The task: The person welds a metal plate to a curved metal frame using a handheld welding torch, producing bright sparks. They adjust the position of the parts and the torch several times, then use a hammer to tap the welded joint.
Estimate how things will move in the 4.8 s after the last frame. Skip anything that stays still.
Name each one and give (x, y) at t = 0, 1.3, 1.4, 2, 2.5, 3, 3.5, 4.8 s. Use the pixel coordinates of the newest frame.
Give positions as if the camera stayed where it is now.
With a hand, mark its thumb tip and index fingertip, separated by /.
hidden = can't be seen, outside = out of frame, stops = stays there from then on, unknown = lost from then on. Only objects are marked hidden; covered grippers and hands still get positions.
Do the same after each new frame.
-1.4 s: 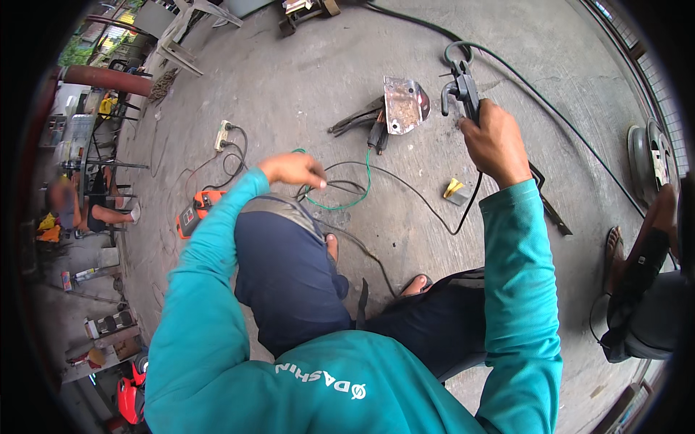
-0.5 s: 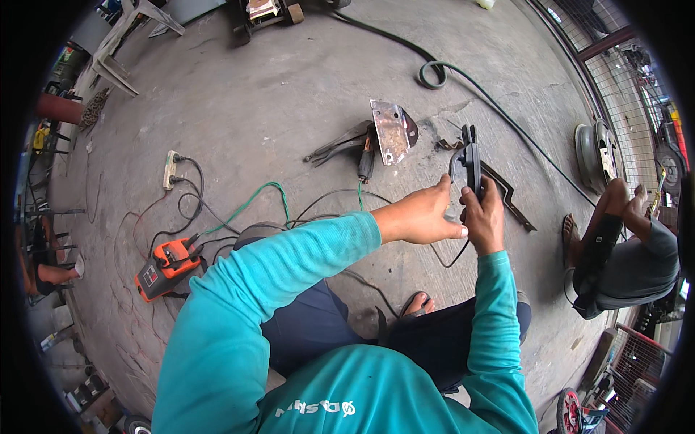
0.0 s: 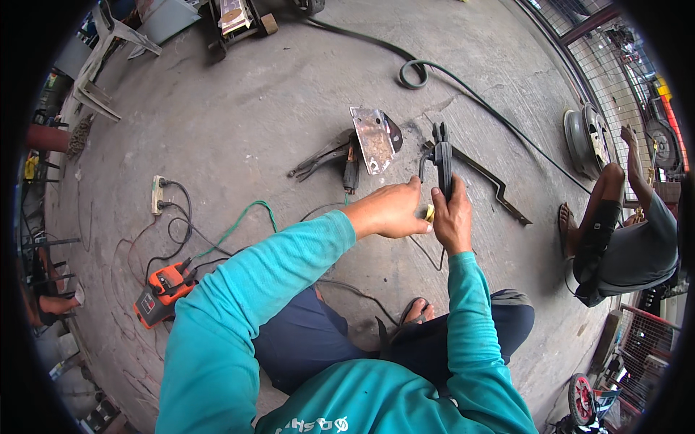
black welding electrode holder: (443, 163) (420, 161) (418, 160) (411, 162) stops
left hand: (429, 233)/(408, 178) (406, 219)/(387, 181) (405, 221)/(386, 185) (394, 228)/(382, 176) (393, 229)/(383, 176) (392, 226)/(382, 177) (390, 225)/(383, 179) (391, 224)/(379, 187)
right hand: (436, 189)/(451, 174) (418, 186)/(429, 174) (416, 187)/(428, 174) (411, 187)/(422, 174) stops

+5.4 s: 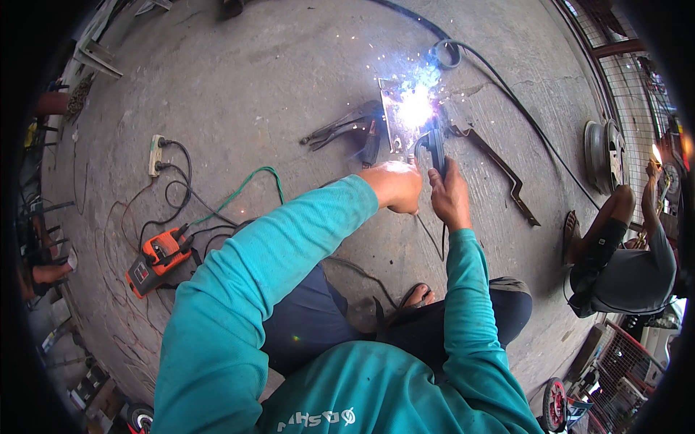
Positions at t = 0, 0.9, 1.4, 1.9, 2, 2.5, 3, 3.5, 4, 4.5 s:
left hand: (411, 211)/(406, 159) (412, 212)/(407, 161) (412, 211)/(407, 160) (410, 207)/(405, 154) (410, 205)/(404, 153) (409, 203)/(405, 163) (408, 205)/(405, 163) (407, 206)/(408, 161) (406, 202)/(401, 187) (406, 202)/(404, 156)

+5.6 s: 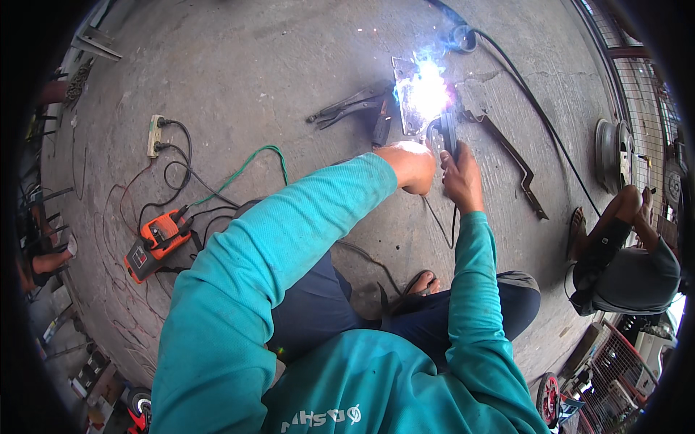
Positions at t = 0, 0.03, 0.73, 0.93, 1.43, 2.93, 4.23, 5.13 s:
left hand: (416, 187)/(411, 174) (416, 188)/(411, 175) (415, 178)/(411, 158) (415, 179)/(413, 171) stops

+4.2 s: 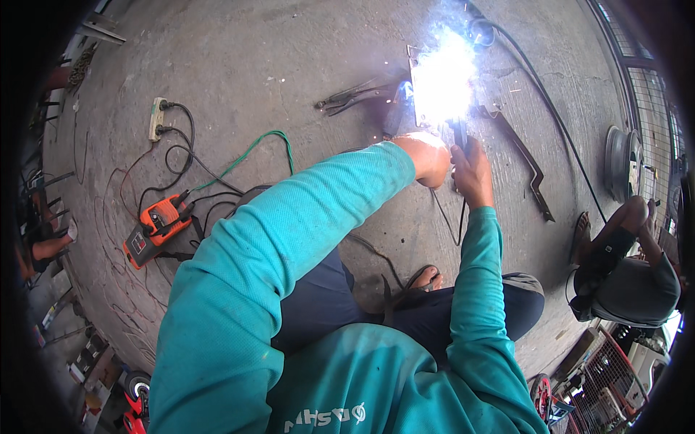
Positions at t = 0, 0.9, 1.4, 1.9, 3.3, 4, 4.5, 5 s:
black welding electrode holder: (459, 128) (458, 127) (469, 116) (555, 151) (428, 27) (490, 126) (560, 211) (505, 239)
long grey welding rod: hidden hidden hidden hidden hidden hidden outside (293, 72)
left hand: (427, 176)/(424, 168) (425, 174)/(422, 168) (415, 188)/(404, 164) (373, 105)/(353, 92) (382, 99)/(398, 94) outside outside (298, 67)/(294, 69)
right hand: (454, 147)/(461, 137) (452, 145)/(459, 139) (468, 142)/(468, 136) (569, 157)/(540, 145) (402, 38)/(415, 43) (480, 123)/(478, 132) (578, 231)/(544, 200) (519, 246)/(479, 232)

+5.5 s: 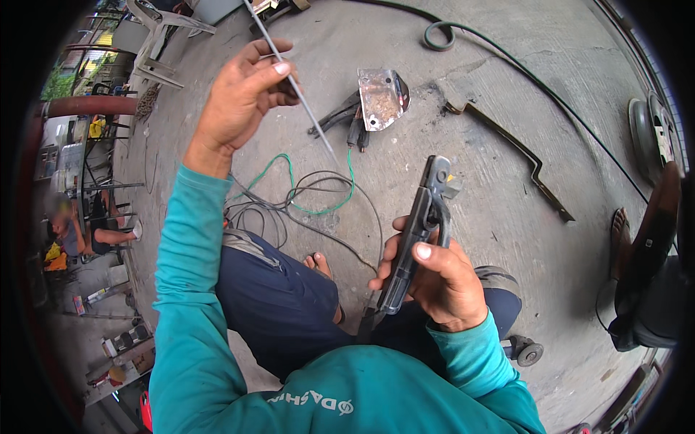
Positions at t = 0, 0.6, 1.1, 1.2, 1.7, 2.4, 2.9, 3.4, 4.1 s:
black welding electrode holder: (417, 230) (399, 251) (388, 241) (389, 240) (396, 235) (430, 169) (426, 178) stops
long grey welding rod: (292, 82) (316, 84) (305, 86) (305, 84) (329, 92) (382, 104) (393, 119) stops
left hand: (284, 64)/(290, 49) (311, 84)/(322, 69) (308, 95)/(312, 73) (313, 98)/(317, 78) (336, 120)/(337, 113) (389, 219)/(384, 200) stops
right hand: (418, 241)/(396, 223) (418, 258)/(384, 254) (400, 242)/(376, 240) (398, 242)/(377, 241) (392, 241)/(386, 231) (427, 211)/(434, 185) (423, 208)/(442, 187) (419, 205)/(434, 190) (418, 205)/(436, 183)

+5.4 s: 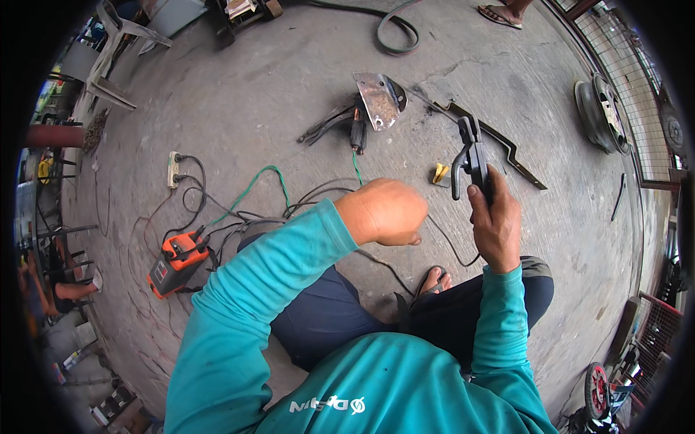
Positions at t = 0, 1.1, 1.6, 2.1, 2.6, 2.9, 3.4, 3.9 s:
black welding electrode holder: (476, 159) (456, 166) (459, 165) (456, 164) (456, 163) (476, 152) (472, 134) (464, 134)
long grey welding rod: (431, 106) (418, 117) (420, 115) (420, 118) (419, 118) (431, 114) (420, 103) (418, 107)
left hand: (413, 240)/(400, 220) (435, 209)/(418, 198) (436, 209)/(419, 198) (435, 209)/(418, 198) (435, 207)/(418, 196) (420, 219)/(414, 209) (457, 194)/(439, 184) (454, 188)/(434, 182)
right hand: (478, 189)/(483, 167) (461, 192)/(469, 172) (461, 192)/(470, 174) (460, 191)/(471, 170) (462, 188)/(472, 170) (474, 182)/(482, 165) (482, 164)/(489, 135) (475, 165)/(481, 136)

